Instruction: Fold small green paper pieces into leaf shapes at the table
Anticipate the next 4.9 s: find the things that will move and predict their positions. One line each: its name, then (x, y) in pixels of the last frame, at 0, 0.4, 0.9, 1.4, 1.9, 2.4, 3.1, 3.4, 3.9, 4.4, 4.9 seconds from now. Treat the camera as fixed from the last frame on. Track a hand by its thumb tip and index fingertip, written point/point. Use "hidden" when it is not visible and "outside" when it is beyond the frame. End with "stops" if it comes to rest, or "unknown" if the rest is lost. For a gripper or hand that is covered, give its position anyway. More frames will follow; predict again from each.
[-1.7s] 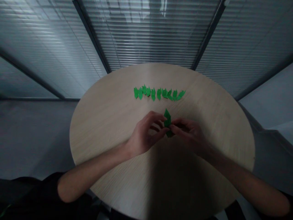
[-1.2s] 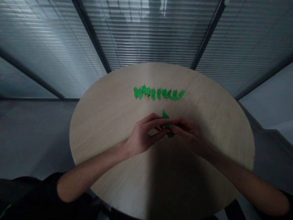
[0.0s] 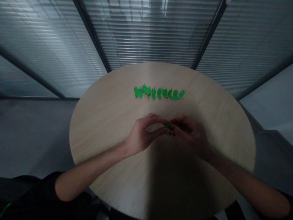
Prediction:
left hand: (168, 130)/(171, 124) (166, 126)/(169, 123) (166, 127)/(168, 126) (169, 129)/(169, 127) (170, 125)/(167, 126) (170, 127)/(168, 126) (171, 131)/(169, 129) (168, 124)/(166, 127) (169, 125)/(164, 129) (169, 125)/(163, 130) (169, 124)/(165, 128)
right hand: (170, 126)/(170, 123) (171, 125)/(169, 122) (169, 127)/(169, 126) (169, 126)/(170, 126) (169, 125)/(168, 126) (171, 125)/(171, 128) (170, 123)/(172, 129) (171, 123)/(172, 128) (165, 131)/(164, 138) stops

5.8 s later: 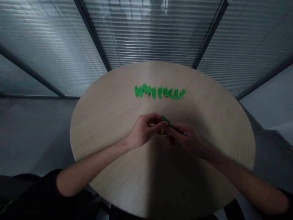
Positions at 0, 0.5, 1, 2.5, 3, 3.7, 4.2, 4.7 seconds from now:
left hand: (170, 125)/(166, 125) (169, 125)/(166, 126) (169, 125)/(167, 125) (168, 124)/(166, 124) (171, 123)/(166, 126) (170, 123)/(165, 127) (166, 121)/(162, 123) (165, 121)/(163, 123)
right hand: (164, 128)/(165, 138) (166, 128)/(166, 137) (168, 126)/(169, 136) (166, 128)/(163, 136) (166, 130)/(162, 139) (164, 133)/(164, 139) (170, 121)/(165, 125) (170, 126)/(170, 120)

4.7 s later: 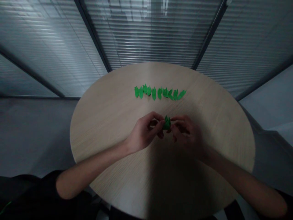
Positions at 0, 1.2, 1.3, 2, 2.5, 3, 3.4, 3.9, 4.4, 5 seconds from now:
small folded green paper: (167, 123) (167, 124) (168, 124) (168, 126) (168, 120) (167, 124) (169, 131) stops
left hand: (165, 122)/(163, 124) (165, 123)/(164, 123) (166, 124)/(164, 123) (162, 127)/(166, 126) (163, 121)/(161, 117) (164, 123)/(163, 123) (165, 121)/(165, 121) (165, 123)/(165, 121) (165, 125)/(164, 122) (162, 129)/(162, 126)
right hand: (169, 126)/(169, 121) (167, 129)/(167, 127) (168, 128)/(168, 127) (172, 122)/(169, 123) (172, 119)/(172, 120) (168, 125)/(168, 124) (167, 129)/(166, 131) (168, 131)/(166, 133) stops

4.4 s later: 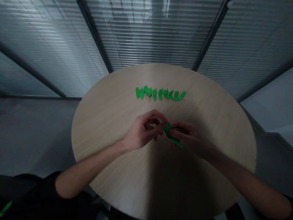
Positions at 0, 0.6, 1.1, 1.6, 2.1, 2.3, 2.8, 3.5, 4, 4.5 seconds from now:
small folded green paper: (170, 133) (170, 133) (170, 132) (171, 132) (173, 124) (173, 128) (173, 131) stops
left hand: (166, 125)/(165, 123) (163, 130)/(162, 127) (163, 128)/(164, 129) (165, 128)/(165, 128) (165, 128)/(166, 128) (166, 129)/(166, 128) (170, 128)/(168, 128) (169, 128)/(168, 128) (167, 128)/(167, 126) (166, 127)/(165, 127)
right hand: (168, 131)/(167, 133) (167, 132)/(168, 133) (166, 130)/(167, 131) (166, 129)/(168, 130) (169, 126)/(169, 128) stops

